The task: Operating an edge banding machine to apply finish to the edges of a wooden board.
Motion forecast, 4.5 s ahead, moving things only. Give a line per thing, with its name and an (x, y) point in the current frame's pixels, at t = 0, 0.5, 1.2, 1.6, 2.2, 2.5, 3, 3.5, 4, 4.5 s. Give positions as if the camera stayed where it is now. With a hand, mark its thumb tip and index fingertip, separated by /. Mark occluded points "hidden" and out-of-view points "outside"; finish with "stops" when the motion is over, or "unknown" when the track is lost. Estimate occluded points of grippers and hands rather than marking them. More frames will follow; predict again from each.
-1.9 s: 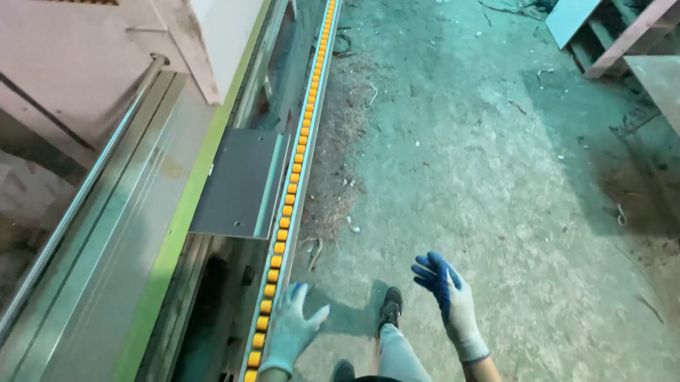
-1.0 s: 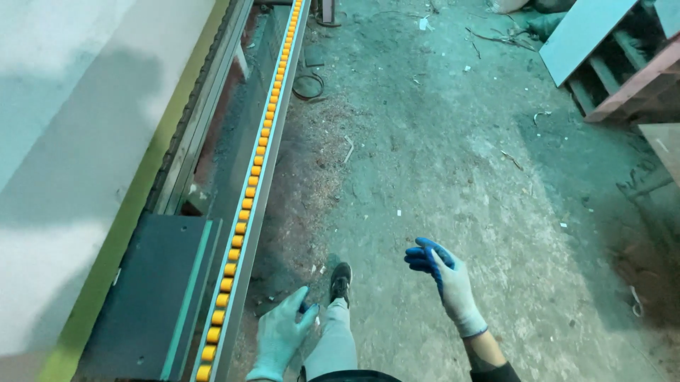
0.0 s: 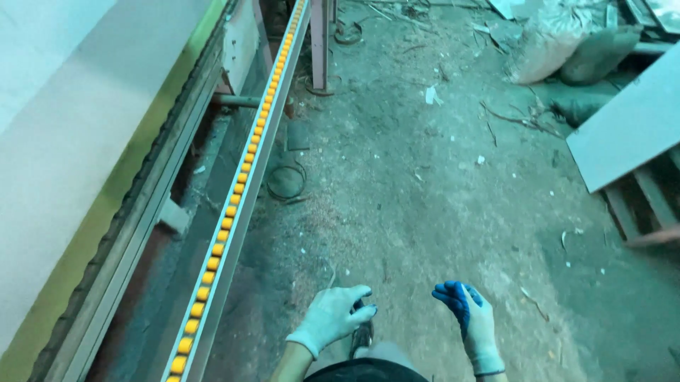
left hand: (374, 308)/(371, 294) (316, 169)/(300, 160) (285, 85)/(280, 78) (295, 62)/(279, 67) (357, 103)/(347, 118) (384, 88)/(377, 102) (388, 79)/(398, 80) (339, 36)/(357, 39) (332, 22)/(346, 23) (336, 22)/(351, 23)
right hand: (460, 281)/(447, 283) (387, 118)/(379, 126) (315, 70)/(307, 61) (291, 42)/(270, 33) (302, 60)/(297, 71) (339, 66)/(337, 77) (342, 54)/(341, 48) (303, 27)/(306, 31) (297, 13)/(303, 9) (295, 17)/(296, 18)

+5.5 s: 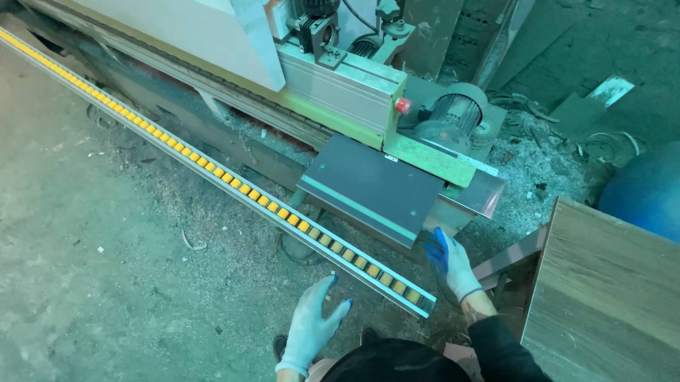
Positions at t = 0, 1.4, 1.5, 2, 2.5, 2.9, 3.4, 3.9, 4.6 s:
dark grey board with a green groove: (371, 189) (246, 249) (205, 254) (50, 244) outside outside outside outside outside
left hand: (349, 301)/(334, 277) (141, 274)/(128, 264) (92, 292)/(89, 291) outside outside outside outside outside outside
right hand: (440, 230)/(435, 227) (326, 292)/(315, 286) (294, 283)/(286, 275) (105, 226)/(115, 203) outside outside outside outside outside

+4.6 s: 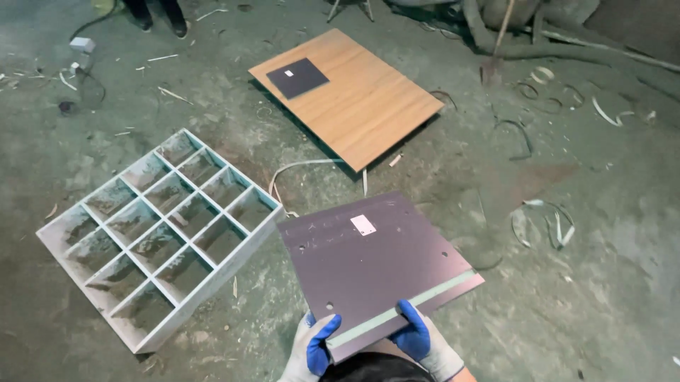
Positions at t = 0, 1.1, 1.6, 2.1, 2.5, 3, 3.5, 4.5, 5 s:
dark grey board with a green groove: (374, 271) (309, 63) (300, 61) (290, 52) (290, 52) hidden hidden hidden hidden
left hand: (334, 312)/(334, 297) (260, 116)/(265, 118) unknown
right hand: (400, 301)/(387, 288) (322, 92)/(322, 96) (312, 82)/(313, 88) (280, 104)/(280, 104) (214, 122)/(213, 130) (182, 255)/(190, 266) outside outside outside

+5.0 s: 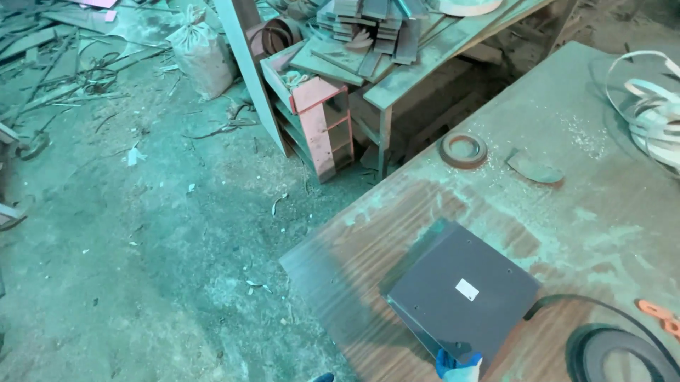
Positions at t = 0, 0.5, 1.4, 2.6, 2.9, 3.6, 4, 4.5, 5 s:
plain dark grey board with a white label: (463, 292) (483, 279) outside hidden hidden hidden hidden hidden hidden
right hand: (462, 340)/(468, 332) (507, 306)/(511, 311) outside unknown

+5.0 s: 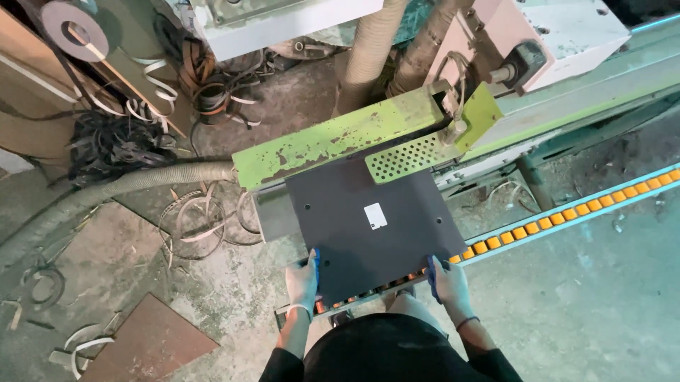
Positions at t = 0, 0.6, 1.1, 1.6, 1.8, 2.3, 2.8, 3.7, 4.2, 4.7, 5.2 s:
plain dark grey board with a white label: (374, 225) (426, 212) (467, 197) (530, 151) (530, 151) (530, 151) hidden hidden hidden hidden hidden
left hand: (317, 252)/(321, 263) (375, 231)/(377, 252) (425, 218)/(423, 225) (454, 286)/(459, 250) (486, 287)/(491, 255) (678, 281)/outside outside outside outside outside outside
right hand: (433, 253)/(432, 274) (495, 232)/(487, 254) (526, 234)/(515, 239) (540, 324)/(527, 320) (599, 354)/(587, 345) outside outside outside outside outside outside

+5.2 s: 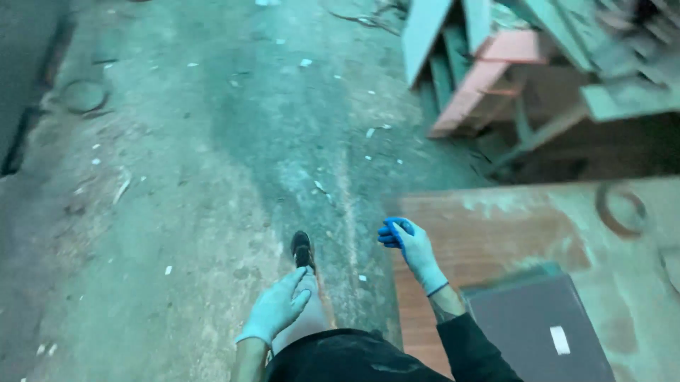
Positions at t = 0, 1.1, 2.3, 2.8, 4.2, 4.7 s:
left hand: (308, 288)/(306, 268) (159, 121)/(149, 115) outside outside outside outside
right hand: (392, 223)/(385, 222) (178, 32)/(179, 42) outside outside outside outside

